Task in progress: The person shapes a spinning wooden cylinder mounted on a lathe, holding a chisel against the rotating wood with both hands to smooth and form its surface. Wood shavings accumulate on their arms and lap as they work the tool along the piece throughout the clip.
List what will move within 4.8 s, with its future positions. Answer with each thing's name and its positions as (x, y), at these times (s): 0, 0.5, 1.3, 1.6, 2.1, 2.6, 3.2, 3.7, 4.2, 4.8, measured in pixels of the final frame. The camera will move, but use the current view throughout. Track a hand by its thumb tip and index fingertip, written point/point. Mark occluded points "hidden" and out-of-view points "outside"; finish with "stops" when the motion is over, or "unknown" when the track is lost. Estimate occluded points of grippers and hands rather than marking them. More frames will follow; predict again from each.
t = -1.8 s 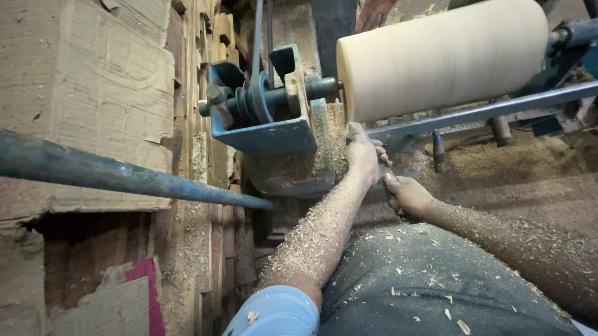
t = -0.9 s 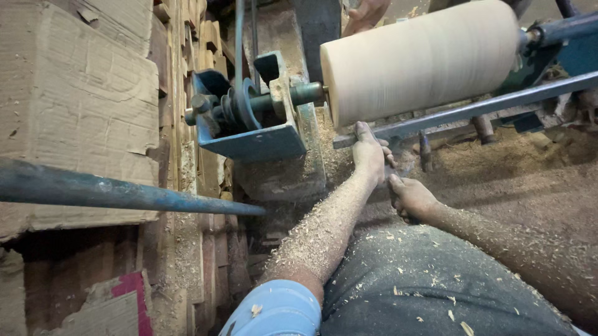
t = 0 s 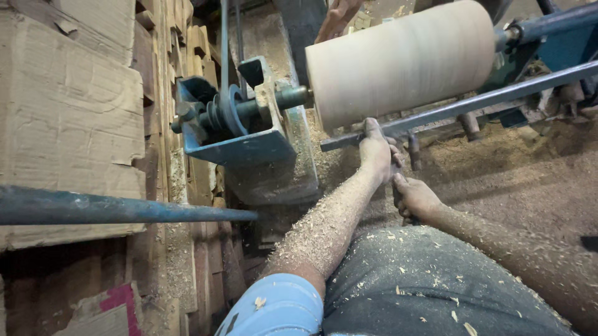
flat steel woodturning chisel: (395, 171) (410, 168) (400, 171) (397, 172) (391, 174) (382, 174) (372, 174) (366, 173) (363, 175) (378, 174)
left hand: (366, 119)/(389, 142) (390, 113)/(408, 140) (378, 116)/(400, 143) (374, 119)/(394, 143) (364, 121)/(386, 144) (353, 123)/(377, 144) (336, 127)/(364, 146) (329, 128)/(358, 145) (325, 130)/(353, 147) (343, 125)/(371, 143)
right hand: (397, 175)/(397, 193) (411, 175)/(409, 193) (402, 177)/(402, 196) (400, 178)/(399, 195) (393, 178)/(394, 197) (386, 178)/(387, 195) (375, 179)/(376, 196) (370, 178)/(373, 195) (366, 180)/(366, 197) (380, 178)/(379, 193)

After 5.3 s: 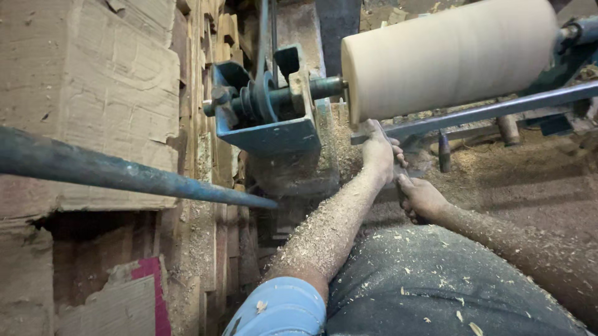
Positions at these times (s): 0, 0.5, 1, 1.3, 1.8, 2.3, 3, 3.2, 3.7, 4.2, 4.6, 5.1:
flat steel woodturning chisel: (399, 171) (396, 170) (393, 170) (390, 169) (395, 171) (407, 171) (419, 171) (423, 171) (442, 170) (491, 214) (457, 191) (446, 182)
left hand: (366, 121)/(394, 142) (363, 121)/(390, 141) (358, 121)/(386, 142) (352, 122)/(381, 142) (358, 124)/(387, 144) (375, 120)/(402, 142) (393, 116)/(415, 142) (397, 116)/(418, 141) (416, 133)/(430, 154) (415, 126)/(367, 97) (370, 226)/(359, 209) (334, 219)/(321, 225)
right hand: (402, 176)/(402, 194) (400, 175)/(399, 192) (395, 174)/(397, 193) (394, 175)/(395, 193) (399, 177)/(398, 194) (409, 176)/(410, 195) (420, 177)/(419, 193) (423, 177)/(422, 195) (448, 189)/(450, 201) (488, 232)/(493, 226) (464, 207)/(468, 204) (458, 199)/(462, 207)

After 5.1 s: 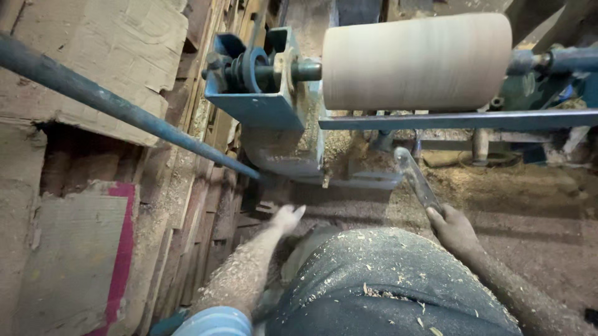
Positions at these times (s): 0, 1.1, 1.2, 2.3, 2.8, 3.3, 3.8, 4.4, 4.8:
flat steel woodturning chisel: (424, 192) (401, 189) (398, 188) (373, 181) (356, 175) (372, 184) (382, 183) (394, 188) (402, 189)
left hand: (312, 204)/(302, 208) (396, 125)/(410, 157) (395, 124)/(409, 156) (355, 119)/(375, 145) (336, 121)/(358, 145) (352, 121)/(371, 148) (362, 121)/(383, 148) (381, 121)/(396, 151) (394, 122)/(410, 153)
right hand: (430, 210)/(435, 219) (401, 202)/(393, 219) (399, 200)/(392, 215) (376, 193)/(373, 206) (360, 189)/(357, 204) (375, 193)/(371, 204) (385, 197)/(380, 211) (396, 199)/(391, 215) (405, 201)/(397, 214)

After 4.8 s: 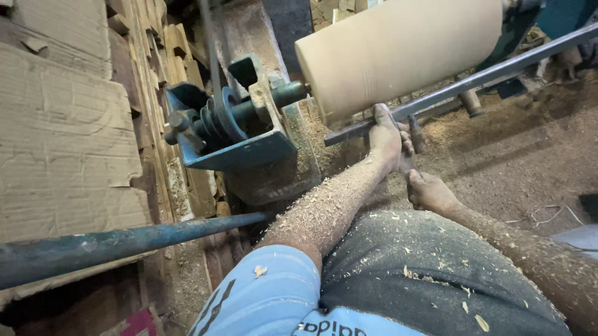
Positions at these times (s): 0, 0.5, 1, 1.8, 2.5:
flat steel woodturning chisel: (407, 164) (417, 163) (428, 159) (410, 164) (396, 167)
left hand: (375, 105)/(401, 129) (388, 100)/(411, 127) (414, 95)/(433, 124) (387, 101)/(408, 127) (369, 107)/(392, 130)
right hand: (412, 174)/(410, 189) (419, 171)/(417, 188) (431, 169)/(428, 185) (412, 172)/(412, 188) (399, 176)/(400, 192)

